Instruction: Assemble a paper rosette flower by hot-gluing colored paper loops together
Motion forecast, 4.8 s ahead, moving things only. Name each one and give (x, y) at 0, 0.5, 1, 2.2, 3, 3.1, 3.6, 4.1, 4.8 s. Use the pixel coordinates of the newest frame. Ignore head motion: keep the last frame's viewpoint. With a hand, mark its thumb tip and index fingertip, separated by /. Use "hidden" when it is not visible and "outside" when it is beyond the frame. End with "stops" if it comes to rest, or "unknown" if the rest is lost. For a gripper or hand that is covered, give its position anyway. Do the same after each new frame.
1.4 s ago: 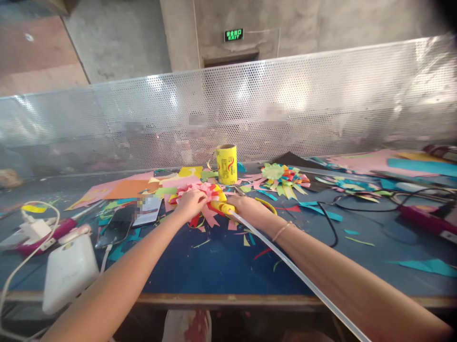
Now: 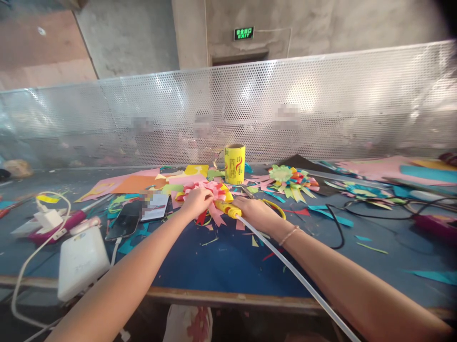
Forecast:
yellow hot glue gun: (228, 209) (234, 205) (237, 202) (243, 193) (243, 193) (244, 193) (245, 191) (246, 190) (235, 208)
pink, red and yellow paper rosette: (209, 199) (210, 200) (210, 200) (213, 197) (210, 198) (209, 198) (207, 199) (200, 185) (206, 197)
left hand: (212, 197)/(214, 200) (213, 198)/(213, 201) (211, 199)/(213, 203) (212, 198)/(212, 203) (195, 196)/(193, 189) (192, 195)/(191, 186) (197, 196)/(193, 197) (194, 183)/(193, 182) (198, 192)/(196, 194)
right hand: (238, 212)/(229, 208) (242, 208)/(240, 205) (243, 204)/(241, 202) (247, 198)/(243, 194) (245, 198)/(246, 198) (244, 197)/(245, 197) (245, 195)/(245, 194) (245, 194)/(246, 194) (237, 212)/(237, 213)

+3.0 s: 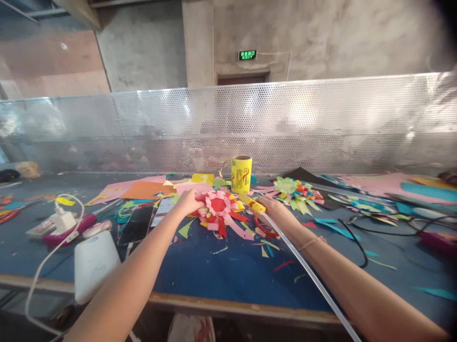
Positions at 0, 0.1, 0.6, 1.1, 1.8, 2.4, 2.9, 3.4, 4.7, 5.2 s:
yellow hot glue gun: (251, 203) (252, 203) (253, 201) (254, 200) (244, 218) (237, 220) (236, 219) (236, 219) (244, 213) (245, 212)
pink, red and yellow paper rosette: (218, 207) (217, 207) (215, 208) (209, 194) (215, 205) stops
left hand: (203, 205)/(201, 198) (200, 204)/(199, 194) (205, 205)/(201, 205) (203, 192)/(202, 190) (207, 200)/(205, 203) (210, 206)/(218, 209) (210, 207)/(217, 210) (209, 207)/(217, 211) (213, 210)/(217, 214) (211, 210)/(215, 214)
right hand: (253, 208)/(253, 208) (252, 208)/(253, 207) (253, 205)/(252, 204) (253, 205)/(253, 205) (245, 222)/(246, 223) (244, 222)/(240, 222) (243, 222)/(238, 221) (243, 223)/(240, 223) (250, 217)/(246, 213) (250, 217)/(246, 213)

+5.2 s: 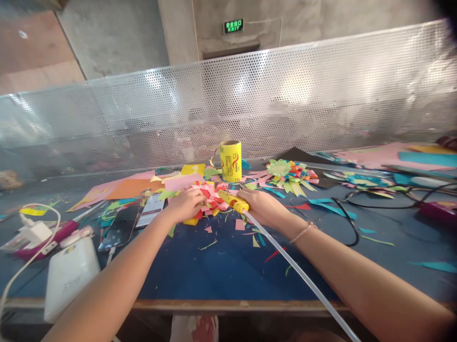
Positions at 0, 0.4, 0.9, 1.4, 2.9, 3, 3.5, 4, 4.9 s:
yellow hot glue gun: (234, 201) (231, 208) (227, 213) (226, 213) (233, 205) (233, 204) (235, 201) (235, 201) (233, 204)
right hand: (239, 206)/(236, 202) (237, 211)/(234, 209) (233, 215)/(230, 214) (233, 216)/(229, 213) (242, 208)/(235, 206) (241, 207)/(235, 204) (239, 207)/(238, 205) (241, 205)/(237, 203) (239, 209)/(235, 206)

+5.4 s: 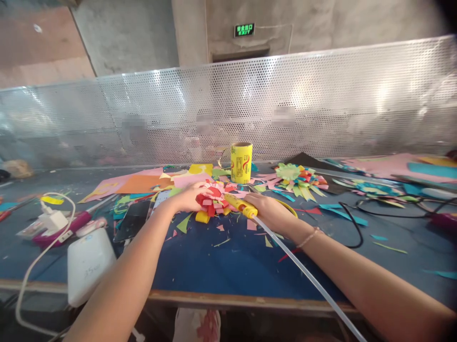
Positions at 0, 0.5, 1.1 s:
yellow hot glue gun: (242, 206) (244, 203) (253, 192)
left hand: (204, 208)/(215, 196) (210, 197)/(213, 199) (201, 218)/(215, 196)
right hand: (247, 211)/(243, 209) (251, 207)/(247, 206) (256, 197)/(254, 197)

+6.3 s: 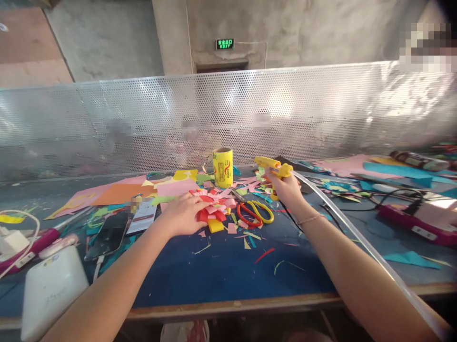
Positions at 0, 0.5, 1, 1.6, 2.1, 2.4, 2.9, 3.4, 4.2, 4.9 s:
yellow hot glue gun: (273, 166) (242, 188) (237, 193) (236, 195) (236, 196) (233, 199) (221, 210) (217, 208) stops
pink, red and yellow paper rosette: (211, 204) (211, 205) (209, 204) (206, 205) (200, 206) (197, 206) stops
left hand: (206, 225)/(213, 209) (200, 209)/(204, 202) (202, 212)/(205, 192) (200, 211)/(200, 206) (184, 207)/(192, 208) (182, 205)/(190, 207) (195, 200)/(195, 207) (194, 198)/(196, 203) (194, 202)/(197, 205) (193, 202)/(195, 205)
right hand: (265, 169)/(263, 172) (236, 195)/(238, 203) (232, 199)/(232, 205) (231, 200)/(225, 196) (231, 202)/(226, 199) (228, 205)/(227, 204) (216, 215)/(221, 217) (211, 215)/(219, 217) (210, 211)/(219, 215) (210, 213)/(214, 216)

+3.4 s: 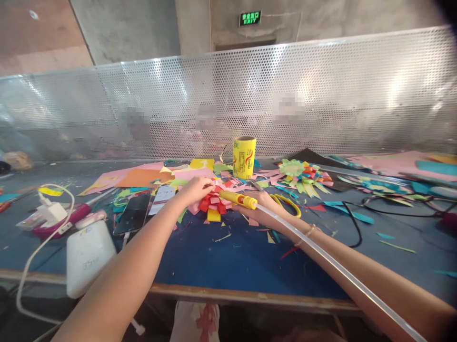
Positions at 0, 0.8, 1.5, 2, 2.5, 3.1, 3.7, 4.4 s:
left hand: (213, 187)/(215, 192) (213, 191)/(215, 194) (212, 191)/(214, 194) (212, 192)/(214, 196) (209, 193)/(212, 198) (213, 194)/(212, 196) (211, 191)/(208, 198) (210, 192)/(206, 198)
right hand: (232, 205)/(240, 208) (231, 201)/(240, 206) (230, 203)/(234, 207) (229, 202)/(231, 208) (231, 200)/(231, 200) (232, 205)/(230, 202) (230, 204)/(230, 205) unknown

